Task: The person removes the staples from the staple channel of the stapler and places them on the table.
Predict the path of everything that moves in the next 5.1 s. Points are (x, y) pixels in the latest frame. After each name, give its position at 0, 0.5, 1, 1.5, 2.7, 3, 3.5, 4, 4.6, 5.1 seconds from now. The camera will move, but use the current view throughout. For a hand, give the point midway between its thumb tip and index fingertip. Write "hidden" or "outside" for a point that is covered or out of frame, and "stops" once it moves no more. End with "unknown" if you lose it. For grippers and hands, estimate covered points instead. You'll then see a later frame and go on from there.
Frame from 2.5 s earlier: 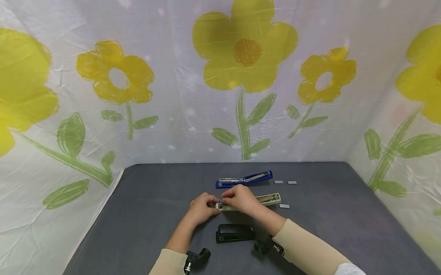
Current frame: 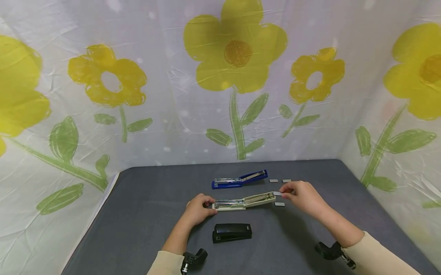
silver staple strip: (278, 193) (289, 201) (293, 205) stops
black stapler: (232, 232) (232, 232) (232, 232) (232, 232) (232, 232) (225, 233) (215, 232) (216, 232) (228, 233) (234, 233)
left hand: (213, 206) (213, 206) (213, 206) (213, 206) (212, 235) stops
right hand: (276, 195) (288, 201) (292, 204) (291, 205) (245, 206) (220, 220) (211, 236) (210, 234) (217, 223) (233, 217)

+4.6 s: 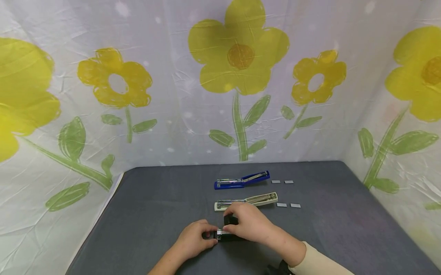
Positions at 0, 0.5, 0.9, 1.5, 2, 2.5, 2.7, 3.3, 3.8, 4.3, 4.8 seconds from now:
black stapler: (230, 233) (236, 233) (239, 233) (244, 233) (245, 233) (245, 233) (245, 233) (243, 234) (240, 235) stops
right hand: (220, 222) (235, 216) (252, 215) (270, 219) (275, 225) (268, 218) (259, 219) (235, 234) (232, 236) (230, 229) (230, 229)

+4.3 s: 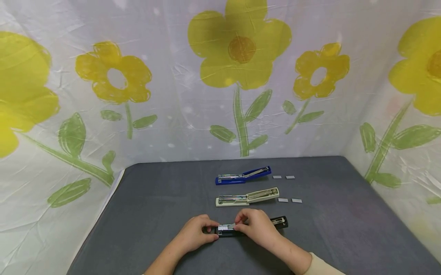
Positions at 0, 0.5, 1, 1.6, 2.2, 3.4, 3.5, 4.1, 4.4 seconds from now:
silver staple strip: (232, 226) (233, 226) (238, 219) (254, 211) (275, 208) (292, 227) stops
right hand: (231, 225) (231, 225) (237, 218) (253, 211) (274, 209) (290, 227) (290, 228) (289, 225) (286, 217)

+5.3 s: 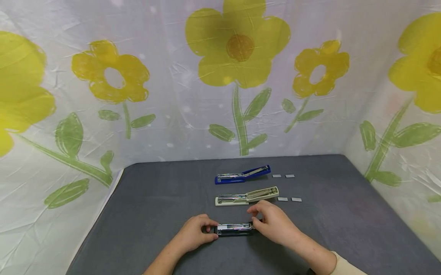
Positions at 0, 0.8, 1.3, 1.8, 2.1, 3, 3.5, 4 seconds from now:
silver staple strip: (223, 227) (223, 227) (222, 227) (223, 226) (228, 222) (261, 213) (283, 213) (301, 215)
right hand: (246, 215) (224, 229) (219, 225) (220, 225) (226, 221) (258, 213) (280, 213) (299, 216)

